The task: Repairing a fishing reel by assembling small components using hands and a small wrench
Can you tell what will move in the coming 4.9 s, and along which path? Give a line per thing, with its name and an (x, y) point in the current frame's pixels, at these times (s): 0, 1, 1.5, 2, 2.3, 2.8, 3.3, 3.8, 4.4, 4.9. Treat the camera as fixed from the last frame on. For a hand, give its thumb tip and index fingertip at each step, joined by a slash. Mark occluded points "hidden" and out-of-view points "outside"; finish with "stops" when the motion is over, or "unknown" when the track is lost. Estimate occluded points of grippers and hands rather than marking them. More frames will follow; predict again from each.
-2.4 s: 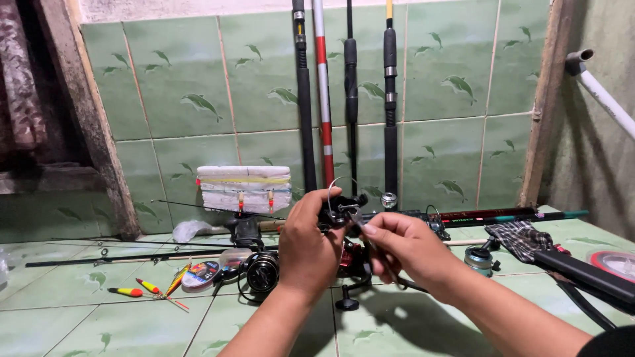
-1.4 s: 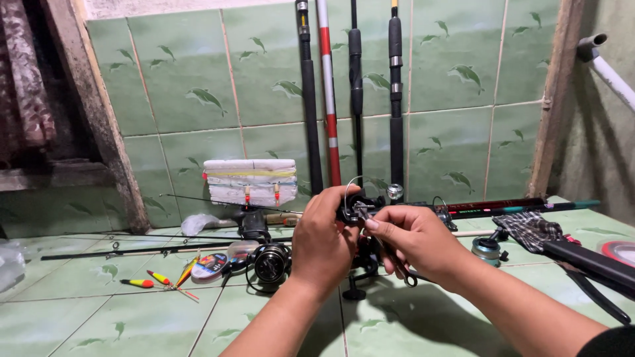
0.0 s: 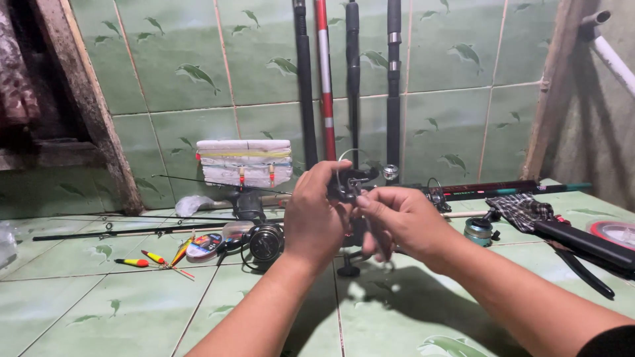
small silver wrench: (375, 233) (383, 228) (384, 227) (388, 223) (365, 242) (397, 221) (369, 242) (389, 229) (388, 232) (379, 237)
right hand: (362, 200)/(360, 217) (367, 199)/(370, 219) (369, 193)/(370, 214) (368, 196)/(371, 215) (358, 196)/(361, 223) (374, 191)/(376, 211) (361, 200)/(362, 224) (370, 194)/(373, 213) (372, 195)/(372, 212) (368, 201)/(368, 218)

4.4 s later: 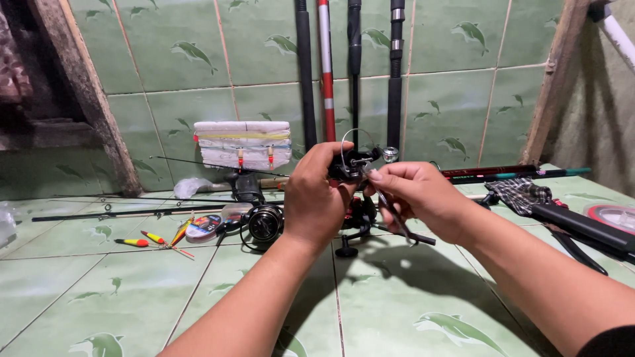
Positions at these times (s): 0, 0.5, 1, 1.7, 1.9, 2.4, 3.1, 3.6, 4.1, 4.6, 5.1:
small silver wrench: (391, 210) (383, 216) (431, 223) (420, 252) stops
black fishing reel body: (333, 178) (337, 181) (324, 168) (335, 177) (343, 179) (351, 185) (355, 188) stops
black reel rotor with wire bail: (350, 165) (354, 169) (339, 155) (351, 165) (359, 171) (366, 177) (371, 181) stops
left hand: (355, 177)/(351, 146) (355, 181)/(358, 149) (350, 168)/(338, 140) (356, 173)/(353, 143) (358, 181)/(361, 146) (359, 187)/(370, 156) (362, 190)/(374, 159) (362, 189)/(374, 161) (360, 191)/(372, 160) stops
right hand: (375, 174)/(375, 192) (370, 180)/(371, 199) (401, 215)/(414, 223) (394, 169)/(381, 153) (381, 182)/(376, 176) (384, 183)/(374, 170) (381, 185)/(374, 177) (385, 187)/(375, 177) (388, 182)/(379, 181) (390, 188)/(378, 176) (383, 190)/(376, 180)

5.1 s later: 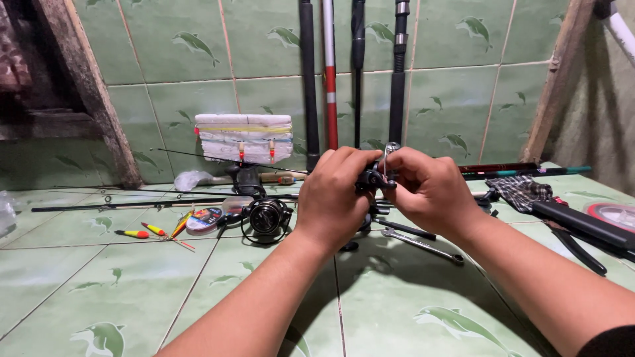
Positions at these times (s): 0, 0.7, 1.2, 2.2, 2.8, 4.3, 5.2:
black fishing reel body: (360, 184) (359, 184) (345, 183) (369, 215) (366, 244) (394, 268) (394, 268)
black reel rotor with wire bail: (374, 178) (374, 178) (359, 173) (377, 200) (369, 212) hidden hidden
left hand: (367, 190)/(378, 156) (368, 190)/(379, 156) (365, 184)/(361, 150) (390, 232)/(377, 202) (377, 238)/(362, 217) (481, 190)/(474, 194) (491, 205)/(492, 202)
right hand: (387, 185)/(380, 175) (385, 182)/(383, 180) (445, 225)/(459, 230) (404, 218)/(410, 225) (420, 220)/(419, 233) (504, 189)/(501, 194) (505, 192)/(500, 194)

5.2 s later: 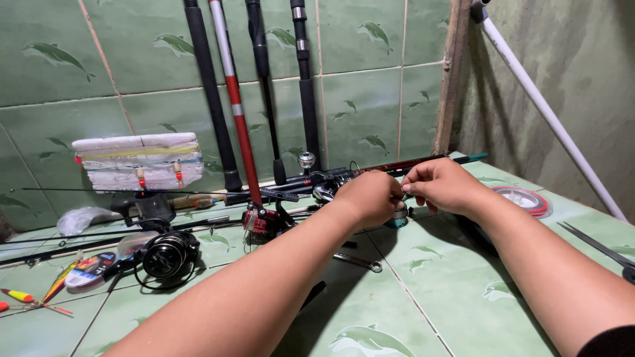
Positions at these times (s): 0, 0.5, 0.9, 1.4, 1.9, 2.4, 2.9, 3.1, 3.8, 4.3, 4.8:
black fishing reel body: (316, 291) (316, 291) (316, 291) (316, 291) (316, 291) (274, 227) (263, 200) (260, 202) (230, 191) (266, 241) (270, 263)
black reel rotor with wire bail: hidden hidden hidden (267, 241) (267, 241) (271, 213) (289, 187) (288, 194) (310, 183) (329, 156) (306, 176)
left hand: (397, 207)/(399, 203) (387, 177)/(381, 183) (387, 182)/(386, 183) (293, 185)/(295, 184) (285, 238)/(272, 233) (285, 243)/(276, 213) (279, 194)/(271, 182) (275, 187)/(273, 182) (236, 178)/(237, 174) (273, 227)/(274, 211) (277, 205)/(270, 195)
right hand: (410, 191)/(406, 194) (406, 198)/(403, 201) (413, 181)/(406, 182) (340, 214)/(334, 214) (300, 237)/(304, 245) (290, 191)/(294, 180) (283, 182)/(290, 178) (285, 197)/(289, 171) (298, 190)/(301, 161) (328, 168)/(326, 141) (309, 200)/(304, 153)

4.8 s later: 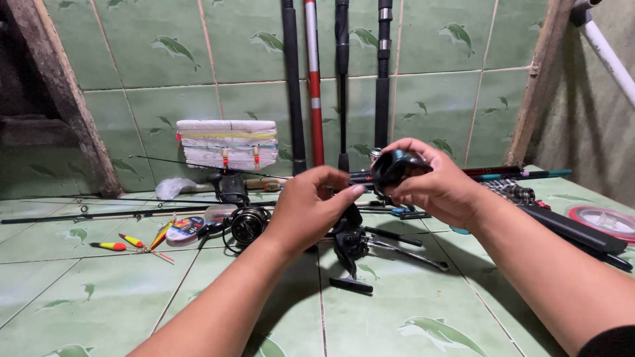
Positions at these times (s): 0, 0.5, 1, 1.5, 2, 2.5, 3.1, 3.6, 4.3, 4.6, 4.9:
black reel rotor with wire bail: (396, 169) (370, 179) (342, 171) (343, 177) (362, 167) (365, 174) (366, 165) (478, 209) (516, 226) (509, 223) (522, 230)
left hand: (361, 193)/(352, 183) (377, 206)/(366, 171) (361, 190)/(336, 171) (348, 188)/(337, 161) (353, 168)/(353, 156) (370, 185)/(357, 165) (371, 182)/(353, 162) (459, 213)/(455, 202) (515, 250)/(509, 235) (514, 255)/(521, 244) (524, 266)/(534, 252)
right hand: (389, 192)/(387, 147) (377, 202)/(373, 165) (365, 192)/(370, 158) (374, 174)/(366, 190) (386, 163)/(377, 169) (387, 165)/(377, 172) (396, 160)/(383, 165) (512, 184)/(497, 195) (528, 224)/(522, 216) (509, 203)/(500, 196) (510, 223)/(503, 216)

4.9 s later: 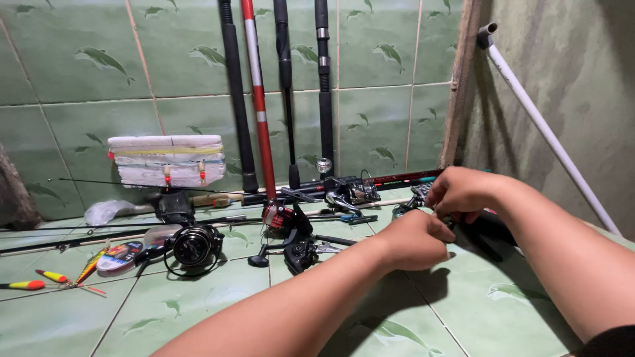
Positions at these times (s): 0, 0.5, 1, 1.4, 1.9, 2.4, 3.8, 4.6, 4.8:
black fishing reel body: (302, 255) (302, 255) (291, 257) (287, 255) (289, 231) (286, 216) (270, 210) (264, 206) (261, 208)
black reel rotor with wire bail: (443, 222) (424, 219) stops
black-handled screwdriver: (335, 240) (335, 240) (335, 240) (293, 243) (305, 243) (301, 223) (276, 208) (266, 218) (261, 222)
left hand: (445, 255)/(453, 241) (364, 203)/(370, 198) (289, 237)/(292, 226) (288, 263)/(292, 243) (293, 245)/(294, 217) (295, 235)/(290, 206) (277, 224)/(277, 198) (278, 222)/(282, 192) (273, 225)/(280, 196)
right hand: (435, 217)/(430, 211) (398, 188)/(394, 183) (331, 256)/(337, 250) (329, 245)/(329, 244) (331, 234)/(327, 231) (329, 223)/(331, 221) (317, 198)/(309, 193) (315, 200)/(304, 214) (312, 202)/(296, 216)

